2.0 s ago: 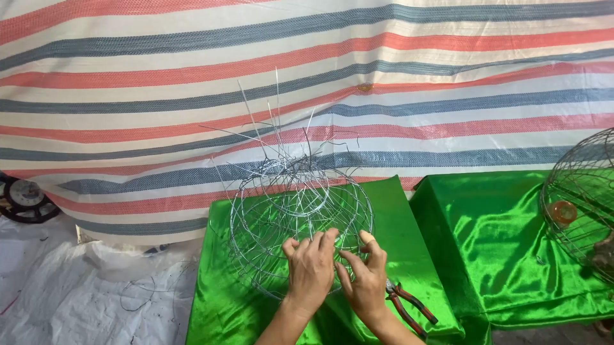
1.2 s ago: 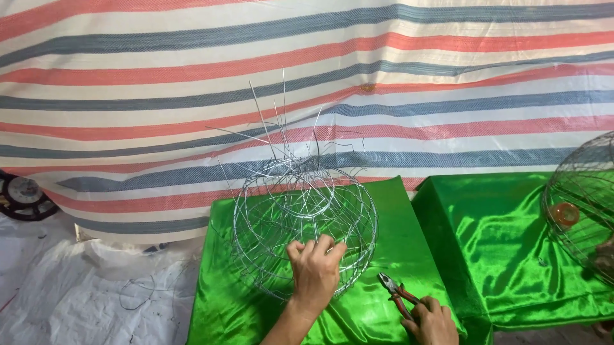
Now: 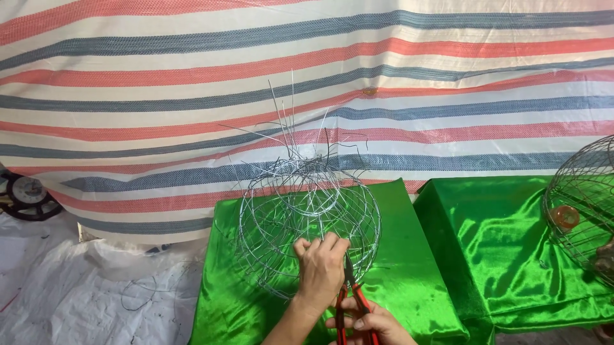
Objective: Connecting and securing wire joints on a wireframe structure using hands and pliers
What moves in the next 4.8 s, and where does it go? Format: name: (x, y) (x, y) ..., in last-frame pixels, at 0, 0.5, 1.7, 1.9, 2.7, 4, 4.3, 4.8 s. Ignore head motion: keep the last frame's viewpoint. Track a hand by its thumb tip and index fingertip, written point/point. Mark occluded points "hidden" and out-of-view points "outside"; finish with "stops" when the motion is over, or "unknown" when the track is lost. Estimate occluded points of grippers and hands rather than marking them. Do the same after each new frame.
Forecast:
red-handled pliers: (352, 296) (351, 293) (352, 291) (351, 291) (363, 302) (398, 301) (401, 299) (412, 296)
left hand: (343, 246)/(347, 248) (341, 247)/(346, 248) (345, 246)/(348, 246) (345, 246)/(347, 249) (347, 254)/(354, 252) (343, 252)/(341, 229) (350, 261)/(337, 225) (341, 255)/(336, 241)
right hand: (355, 326)/(339, 307) (351, 325)/(343, 304) (343, 319)/(348, 313) (339, 317)/(341, 315) (367, 338)/(360, 320) (402, 331)/(392, 309) (395, 317)/(403, 303) (345, 250)/(341, 242)

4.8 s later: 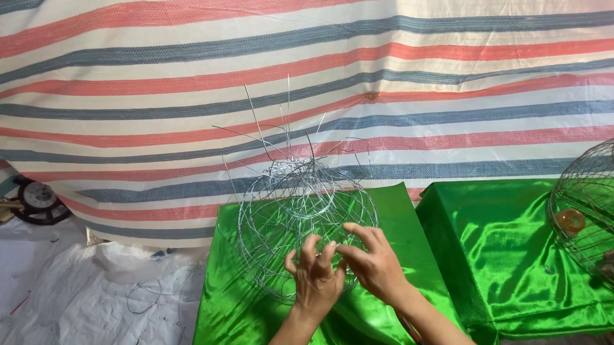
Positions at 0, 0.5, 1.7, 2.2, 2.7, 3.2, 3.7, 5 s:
left hand: (339, 259)/(333, 245) (339, 256)/(328, 239) (317, 254)/(326, 231) (327, 255)/(320, 246) (330, 254)/(327, 242) (334, 247)/(324, 250) (332, 244)/(323, 247) (337, 250)/(326, 245)
right hand: (342, 254)/(339, 246) (337, 245)/(332, 247) (363, 266)/(360, 257) (345, 254)/(346, 239) (343, 251)/(344, 234) (342, 247)/(340, 240) (339, 247)/(335, 233) (341, 247)/(338, 232)

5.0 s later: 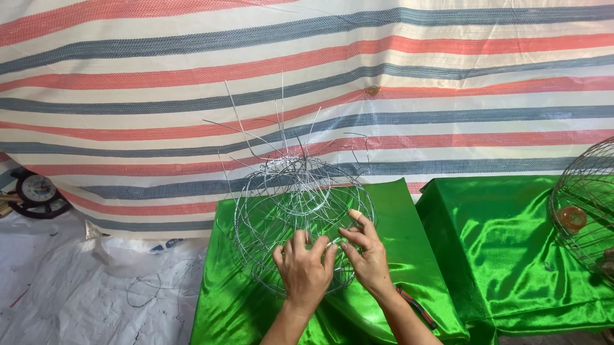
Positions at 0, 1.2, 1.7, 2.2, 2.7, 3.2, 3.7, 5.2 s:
red-handled pliers: (411, 304) (411, 304) (411, 304) (411, 304) (411, 304) (411, 304) (411, 304) (361, 282)
left hand: (336, 246)/(324, 241) (333, 241)/(321, 244) (333, 241)/(320, 243) (331, 241)/(322, 238) (333, 242)/(319, 238) (336, 238)/(321, 240) (333, 242)/(319, 226) (331, 215)/(332, 220)
right hand: (340, 244)/(337, 228) (335, 224)/(346, 238) (340, 235)/(335, 232) (335, 239)/(333, 226) (333, 218)/(326, 213) (323, 210)/(329, 219) (381, 250)/(384, 248) (365, 320)/(339, 282)

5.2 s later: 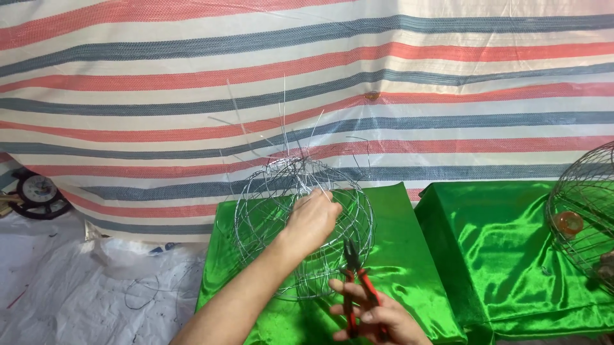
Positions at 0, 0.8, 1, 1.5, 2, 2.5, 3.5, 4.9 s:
red-handled pliers: (359, 282) (342, 271) (344, 273) (344, 272) (346, 272) (346, 280) (411, 290) (413, 299)
left hand: (330, 216)/(330, 222) (330, 235)/(321, 231) (333, 233)/(324, 231) (333, 234)/(328, 227) (338, 235)/(327, 231) (337, 225)/(332, 227) (271, 298)/(259, 282) (295, 293)/(298, 292)
right hand: (362, 320)/(337, 283) (340, 299)/(333, 281) (338, 301)/(325, 279) (335, 296)/(333, 285) (336, 292)/(334, 288) (344, 301)/(330, 280) (398, 304)/(409, 287) (336, 297)/(333, 284)

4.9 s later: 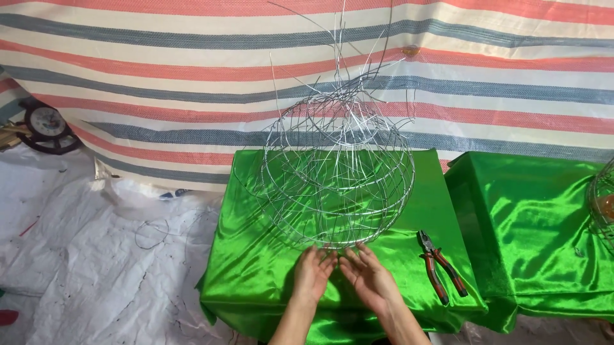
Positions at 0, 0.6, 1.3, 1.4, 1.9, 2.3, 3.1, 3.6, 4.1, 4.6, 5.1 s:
left hand: (316, 246)/(319, 246) (324, 248)/(325, 244) (328, 248)/(328, 243) (328, 246)/(328, 242) (329, 244)/(330, 242) (329, 242)/(335, 238) (326, 245)/(330, 242) (324, 242)/(330, 241) (320, 240)/(329, 239) stops
right hand: (361, 254)/(357, 242) (369, 249)/(366, 240) (353, 247)/(351, 248) (353, 246)/(352, 247) (355, 247)/(353, 246) (356, 246)/(355, 244) (357, 244)/(354, 244) (354, 242)/(350, 237) stops

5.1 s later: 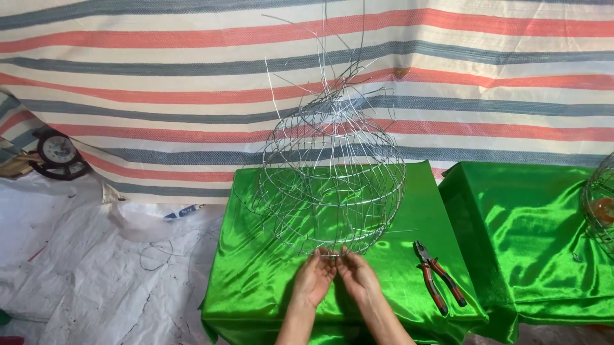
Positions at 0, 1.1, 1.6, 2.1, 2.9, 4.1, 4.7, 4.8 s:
left hand: (317, 250)/(326, 251) (322, 261)/(313, 243) (344, 253)/(309, 224) (335, 237)/(321, 225) (342, 219)/(323, 211) (328, 207)/(329, 198) (339, 218)/(333, 213) (339, 218)/(333, 212)
right hand: (348, 253)/(344, 248) (360, 274)/(358, 265) (367, 234)/(368, 228) (357, 229)/(359, 224) (350, 205)/(354, 202) (350, 198)/(337, 202) (344, 196)/(335, 203) (344, 195)/(335, 204)

